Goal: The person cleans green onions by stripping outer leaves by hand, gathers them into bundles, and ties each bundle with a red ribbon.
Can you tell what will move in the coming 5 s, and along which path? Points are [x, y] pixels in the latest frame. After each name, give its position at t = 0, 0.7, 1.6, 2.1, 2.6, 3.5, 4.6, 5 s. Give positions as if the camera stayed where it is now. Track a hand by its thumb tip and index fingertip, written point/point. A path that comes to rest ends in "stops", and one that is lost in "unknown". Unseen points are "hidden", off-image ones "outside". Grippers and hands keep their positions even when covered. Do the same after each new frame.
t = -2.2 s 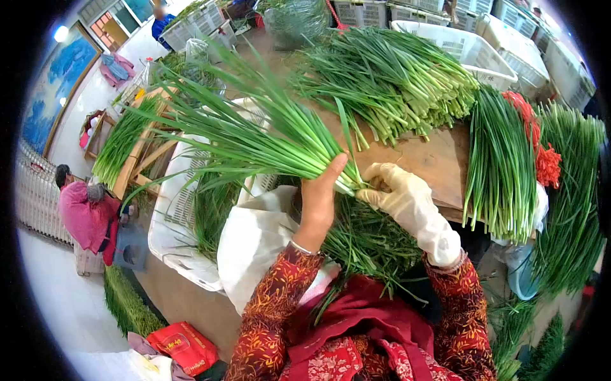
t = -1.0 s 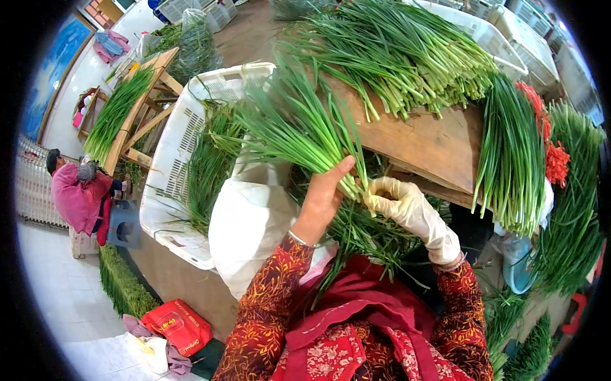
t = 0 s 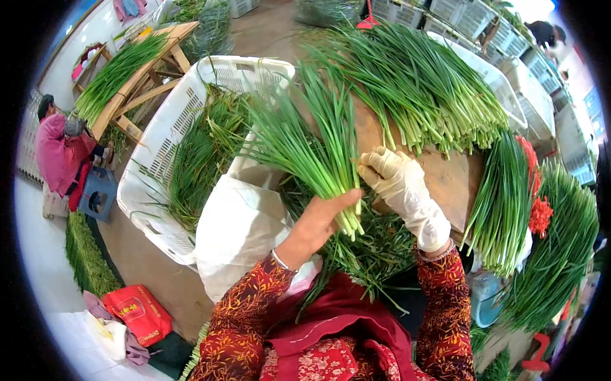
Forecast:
bunch of green onions: [313, 157] [302, 149] [332, 159] [338, 163] [295, 132] [488, 191] [522, 204] hidden
thick bundle of cleaned green onions: [502, 202] [502, 202] [502, 202] [502, 202] [502, 202] [502, 202] [515, 208] [515, 212]
left hand: [355, 194]/[359, 191] [336, 196]/[342, 181] [375, 195]/[381, 175] [383, 194]/[381, 173] [351, 172]/[346, 141] [485, 291]/[488, 275] [527, 242]/[529, 237] [527, 236]/[539, 214]
right hand: [364, 170]/[367, 163] [374, 105]/[378, 98] [415, 214]/[402, 205] [422, 220]/[418, 201] [385, 261]/[391, 249] [455, 297]/[461, 259] [513, 261]/[501, 274] [525, 266]/[518, 259]

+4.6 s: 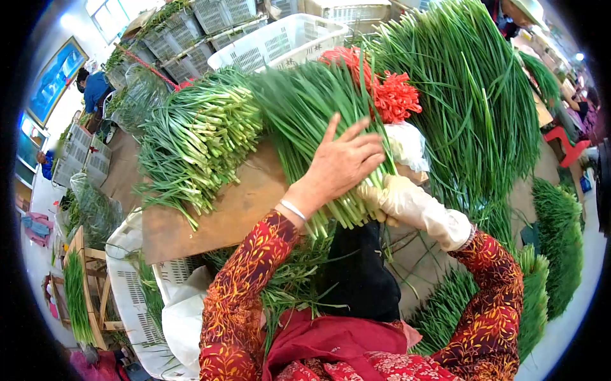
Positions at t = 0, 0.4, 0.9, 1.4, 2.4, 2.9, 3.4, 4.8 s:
thick bundle of cleaned green onions: [329, 138] [330, 144] [317, 132] [316, 127] [325, 140] stops
bunch of green onions: hidden hidden hidden hidden [161, 228] [161, 229] [168, 218] [149, 268]
left hand: [374, 153]/[378, 141] [352, 158]/[343, 118] [309, 150]/[281, 141] [343, 151]/[304, 136] [171, 244]/[177, 230] [175, 239]/[180, 237] [138, 261]/[142, 260] [157, 255]/[163, 248]
right hand: [366, 198]/[381, 212] [402, 176]/[400, 166] [327, 184]/[351, 147] [363, 162]/[367, 137] [193, 249]/[199, 246] [203, 253]/[208, 251] [217, 242]/[220, 242] [195, 197]/[200, 187]

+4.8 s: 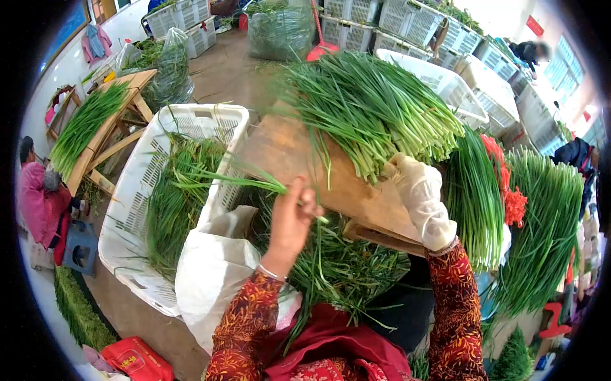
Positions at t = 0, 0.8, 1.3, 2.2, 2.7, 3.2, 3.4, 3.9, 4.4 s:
bunch of green onions: [263, 184] [233, 171] [251, 178] [262, 181] [285, 184] [248, 184] [257, 181] [271, 180] [214, 172]
left hand: [293, 181]/[304, 180] [268, 166]/[278, 167] [290, 180]/[297, 177] [299, 191]/[305, 190] [317, 194]/[324, 192] [272, 183]/[282, 176] [282, 184]/[295, 178] [299, 188]/[309, 177] [252, 173]/[261, 169]
right hand: [389, 167]/[397, 163] [362, 170]/[369, 159] [340, 204]/[347, 207] [349, 191]/[350, 196] [348, 211]/[342, 215] [329, 212]/[344, 205] [326, 202]/[336, 201] [327, 205]/[325, 206] [337, 224]/[349, 216]

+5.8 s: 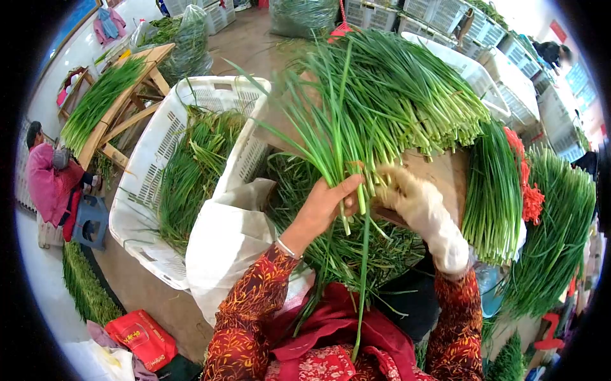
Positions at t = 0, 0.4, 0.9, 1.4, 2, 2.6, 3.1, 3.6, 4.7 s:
bunch of green onions: [323, 148] [310, 146] [308, 147] [325, 144] [270, 139] [256, 141] [319, 156] [313, 152] [327, 148]
left hand: [355, 176]/[360, 172] [344, 176]/[347, 180] [347, 173]/[353, 177] [359, 183]/[355, 166] [295, 151]/[302, 145] [308, 152]/[316, 147] [348, 176]/[352, 177] [352, 175]/[354, 172] [361, 186]/[358, 186]
right hand: [375, 187]/[375, 175] [425, 189]/[419, 211] [383, 195]/[378, 194] [372, 193]/[374, 169] [392, 211]/[399, 204] [361, 228]/[373, 219] [362, 218]/[369, 210] [382, 189]/[384, 190] [363, 175]/[363, 175]

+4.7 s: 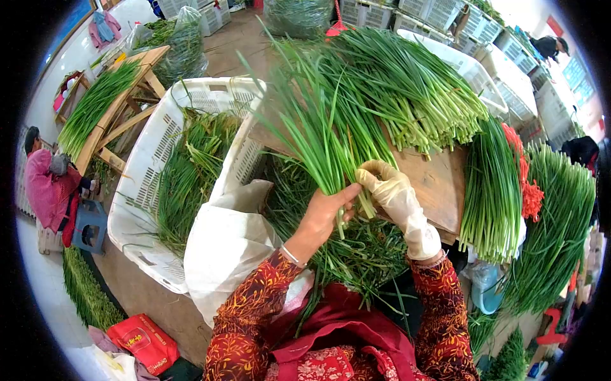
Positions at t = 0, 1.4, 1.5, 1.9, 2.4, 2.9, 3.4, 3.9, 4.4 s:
bunch of green onions: [323, 148] [322, 153] [321, 154] [315, 157] [321, 154] [252, 136] [326, 148] stops
left hand: [358, 186]/[355, 185] [353, 192]/[355, 187] [353, 192]/[355, 188] [354, 195]/[350, 189] [349, 193]/[354, 186] [312, 157]/[318, 154] [362, 175]/[362, 175] [359, 186]/[363, 186] [357, 186]/[359, 186]
right hand: [360, 174]/[360, 174] [363, 215]/[368, 208] [370, 189]/[369, 189] [365, 183]/[364, 181] [362, 231]/[366, 222] [376, 193]/[388, 186] [372, 202]/[382, 194] [370, 177]/[370, 178] [372, 173]/[372, 176]

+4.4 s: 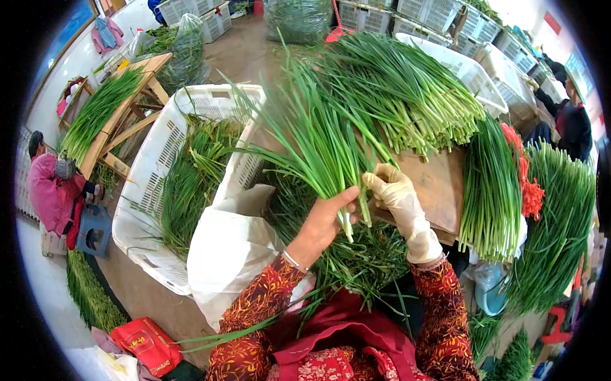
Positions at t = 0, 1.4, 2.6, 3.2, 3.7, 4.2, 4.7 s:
bunch of green onions: [325, 154] [313, 158] [280, 147] [270, 157] [295, 150] [311, 148] [309, 153]
left hand: [354, 188]/[357, 188] [341, 190]/[342, 183] [314, 168]/[320, 171] [292, 164]/[302, 167] [331, 166]/[335, 166] [335, 174]/[341, 171] [342, 178]/[344, 178]
right hand: [369, 175]/[369, 178] [354, 211]/[362, 204] [363, 218]/[365, 212] [381, 268]/[376, 269] [365, 169]/[375, 164] [377, 201]/[376, 199] [386, 191]/[395, 191]

